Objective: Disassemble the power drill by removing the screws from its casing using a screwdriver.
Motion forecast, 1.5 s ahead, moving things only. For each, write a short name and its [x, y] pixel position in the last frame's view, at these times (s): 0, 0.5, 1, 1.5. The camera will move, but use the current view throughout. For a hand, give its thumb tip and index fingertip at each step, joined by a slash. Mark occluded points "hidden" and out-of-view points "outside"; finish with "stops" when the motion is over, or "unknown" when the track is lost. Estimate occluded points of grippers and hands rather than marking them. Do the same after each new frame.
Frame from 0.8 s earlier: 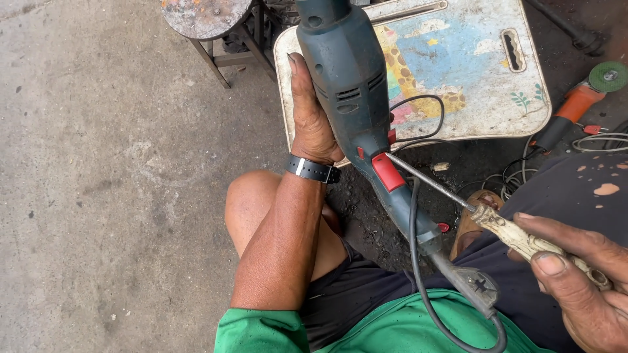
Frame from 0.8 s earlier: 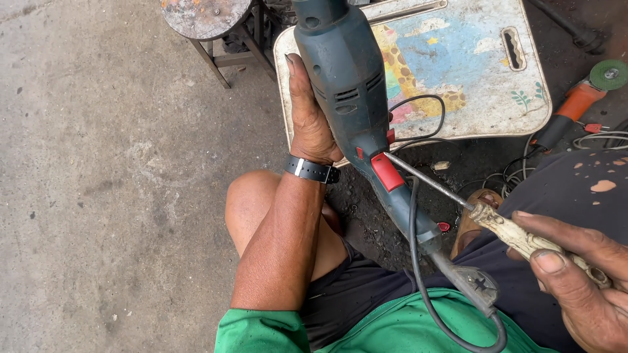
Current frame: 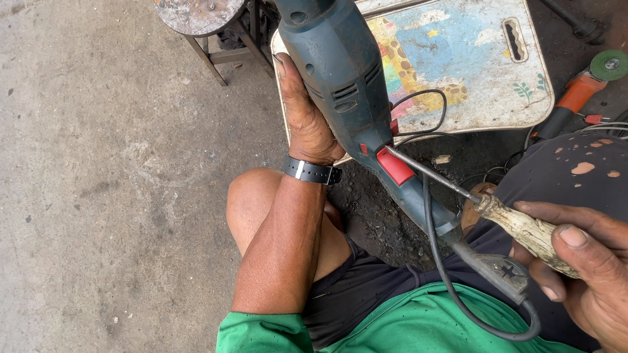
dark teal power drill with red trigger: [351, 100] [359, 108] [369, 117] [376, 121]
screwdriver with worn cream handle: [500, 213] [489, 228] [511, 224] [520, 222]
left hand: [279, 61]/[322, 27] [289, 73]/[334, 39] [303, 73]/[345, 37] [316, 76]/[352, 46]
right hand: [562, 231]/[531, 207] [514, 263]/[510, 213] [546, 253]/[531, 218] [547, 250]/[535, 214]

